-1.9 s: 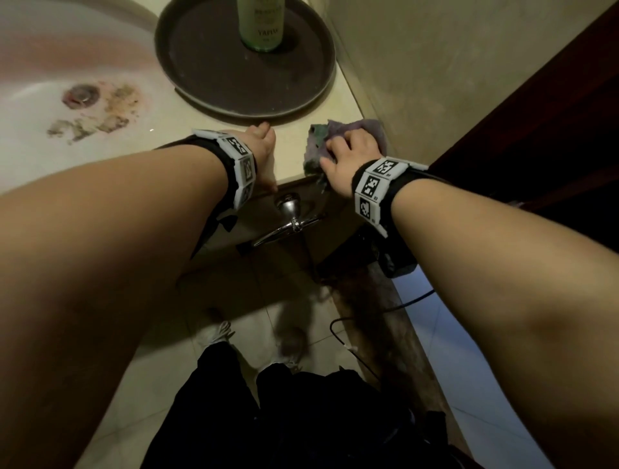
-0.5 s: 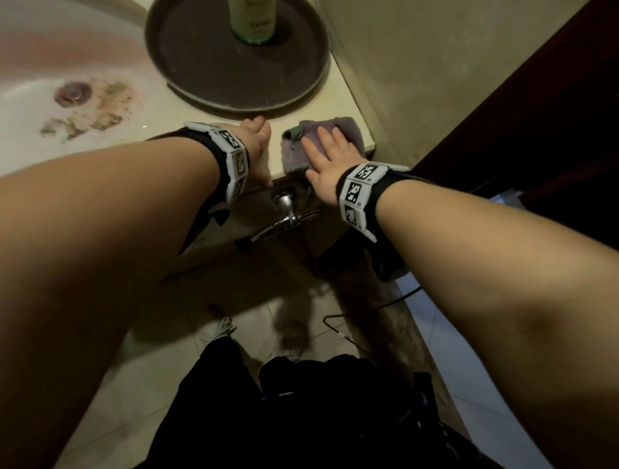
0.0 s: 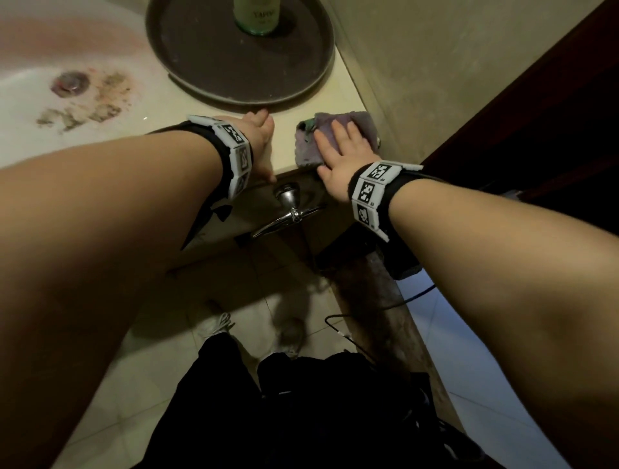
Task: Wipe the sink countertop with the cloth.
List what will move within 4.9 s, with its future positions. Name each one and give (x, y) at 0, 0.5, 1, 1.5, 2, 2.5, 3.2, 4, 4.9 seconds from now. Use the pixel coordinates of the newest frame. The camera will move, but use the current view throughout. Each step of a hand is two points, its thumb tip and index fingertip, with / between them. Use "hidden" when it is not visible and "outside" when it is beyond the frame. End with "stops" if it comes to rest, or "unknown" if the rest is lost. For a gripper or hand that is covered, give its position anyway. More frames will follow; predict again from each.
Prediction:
purple and green cloth: (334, 137) (333, 99) (338, 122) (342, 129) (332, 134) (248, 117) outside outside outside
left hand: (273, 181)/(268, 112) (273, 180)/(268, 113) (274, 182)/(269, 113) (275, 181)/(269, 112) (268, 173)/(264, 117) (183, 130)/(178, 91) outside outside outside
right hand: (318, 165)/(319, 128) (314, 121)/(322, 93) (316, 145)/(322, 113) (325, 153)/(329, 120) (337, 142)/(327, 120) (247, 114)/(232, 101) outside outside outside

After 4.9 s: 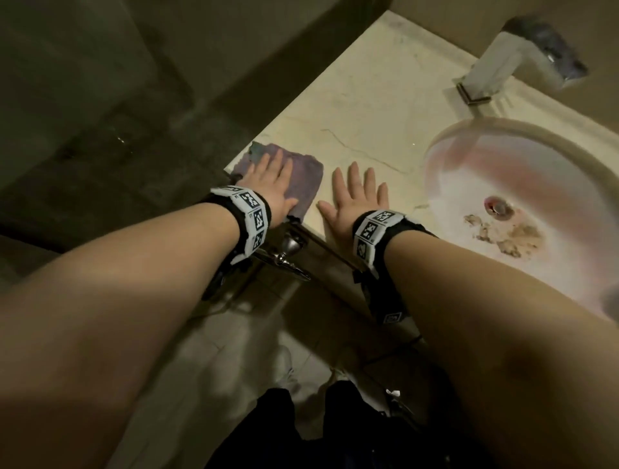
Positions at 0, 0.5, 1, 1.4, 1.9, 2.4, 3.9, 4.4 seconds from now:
purple and green cloth: (282, 177) (290, 153) (275, 175) (280, 149) (280, 152) (273, 169) (273, 166) (301, 121)
left hand: (293, 196)/(283, 156) (299, 171)/(289, 134) (285, 193)/(275, 155) (287, 169)/(279, 132) (285, 172)/(278, 134) (279, 189)/(272, 150) (278, 188)/(274, 149) (296, 136)/(290, 103)
right hand: (320, 201)/(336, 170) (319, 201)/(335, 171) (318, 200)/(334, 171) (313, 196)/(332, 165) (313, 196)/(332, 164) (303, 187)/(331, 157) (299, 181)/(333, 155) (304, 184)/(333, 153)

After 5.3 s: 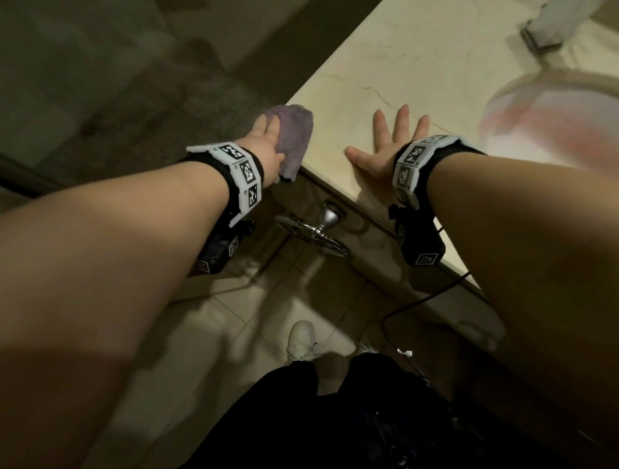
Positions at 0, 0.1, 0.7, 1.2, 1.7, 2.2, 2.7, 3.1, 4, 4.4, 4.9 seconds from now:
purple and green cloth: (287, 137) (287, 138) (326, 118) (331, 102) (313, 138) (324, 104) (313, 115) (304, 142) (335, 102) (392, 30) outside
left hand: (277, 157)/(273, 114) (278, 156)/(277, 116) (324, 132)/(327, 97) (324, 120)/(326, 84) (312, 159)/(313, 119) (313, 121)/(316, 84) (302, 133)/(307, 95) (300, 161)/(303, 122) (316, 131)/(331, 87) (377, 26)/(376, 25) outside
right hand: (345, 151)/(377, 115) (345, 150)/(377, 116) (344, 149)/(377, 116) (345, 151)/(377, 116) (341, 147)/(377, 115) (345, 151)/(377, 115) (345, 151)/(377, 115) (346, 149)/(378, 115) (355, 156)/(376, 117) (480, 36)/(505, 14) (472, 16)/outside

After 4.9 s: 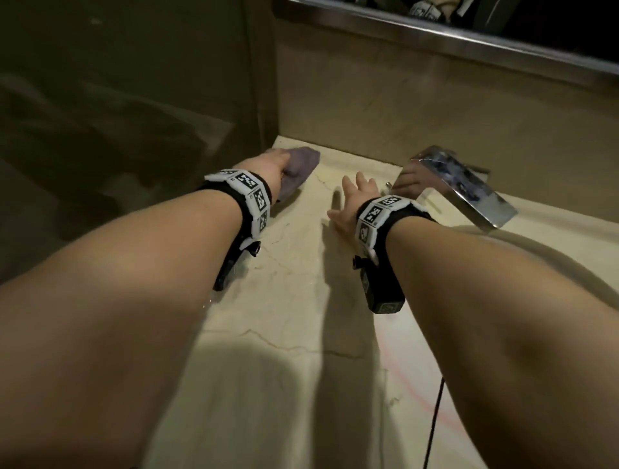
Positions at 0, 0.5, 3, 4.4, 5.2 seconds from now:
purple and green cloth: (295, 169) (309, 173) (295, 163) (297, 149) (280, 176)
left hand: (276, 170)/(277, 154) (296, 201)/(318, 166) (285, 175)/(292, 150) (288, 162)/(288, 137) (273, 191)/(270, 168)
right hand: (329, 211)/(347, 176) (318, 208)/(340, 177) stops

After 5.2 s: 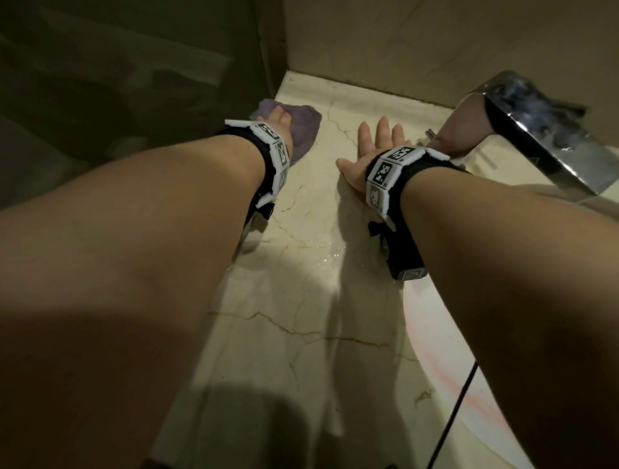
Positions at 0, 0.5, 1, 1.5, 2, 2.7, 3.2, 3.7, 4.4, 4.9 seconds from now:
purple and green cloth: (291, 126) (299, 128) (307, 131) (332, 106) (326, 97) (296, 133) (317, 106) (329, 104) (314, 120) (308, 134)

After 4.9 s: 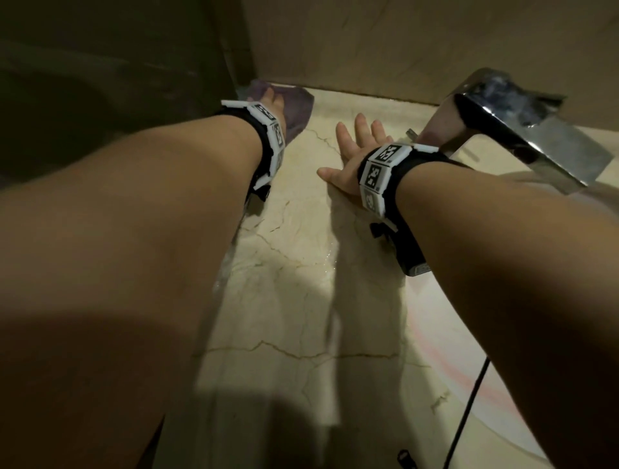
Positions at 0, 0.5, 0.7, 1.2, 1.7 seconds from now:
purple and green cloth: (288, 146) (283, 163) (295, 148) (408, 170) outside
right hand: (317, 170)/(338, 123) (332, 172)/(340, 134) (361, 125)/(346, 86) (437, 169)/(437, 143) outside

